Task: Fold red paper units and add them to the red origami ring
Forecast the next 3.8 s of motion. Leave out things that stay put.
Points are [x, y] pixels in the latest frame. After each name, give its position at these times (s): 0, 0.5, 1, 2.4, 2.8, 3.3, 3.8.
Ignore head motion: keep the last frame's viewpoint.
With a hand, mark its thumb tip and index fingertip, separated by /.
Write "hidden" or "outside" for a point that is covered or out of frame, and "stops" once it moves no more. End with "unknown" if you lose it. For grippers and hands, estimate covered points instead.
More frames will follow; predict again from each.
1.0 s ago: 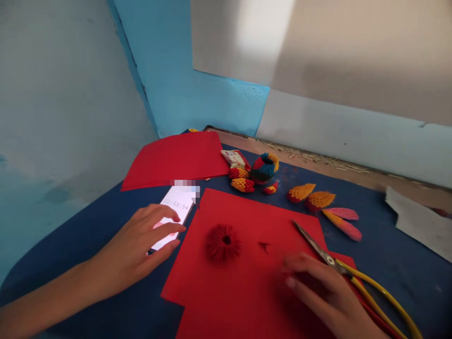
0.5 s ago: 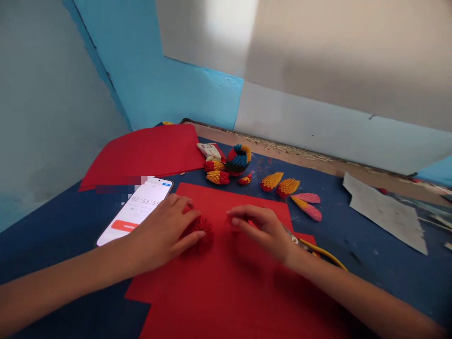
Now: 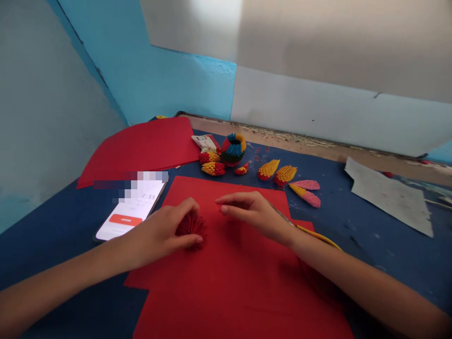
red origami ring: [190, 229] [201, 225] [204, 227] [201, 225] [203, 228] [207, 235] [205, 237]
small folded red paper unit: hidden hidden hidden hidden [228, 213] [228, 225] [228, 229]
left hand: [202, 235]/[199, 223] [209, 228]/[211, 215] [214, 228]/[215, 220] [213, 224]/[212, 217] [213, 227]/[214, 218] [215, 237]/[215, 221] [214, 239]/[216, 224]
right hand: [220, 209]/[213, 205] [224, 207]/[222, 207] [217, 220]/[223, 219] [235, 227]/[228, 231] [232, 211]/[225, 213] [229, 226]/[226, 221] [228, 231]/[224, 226]

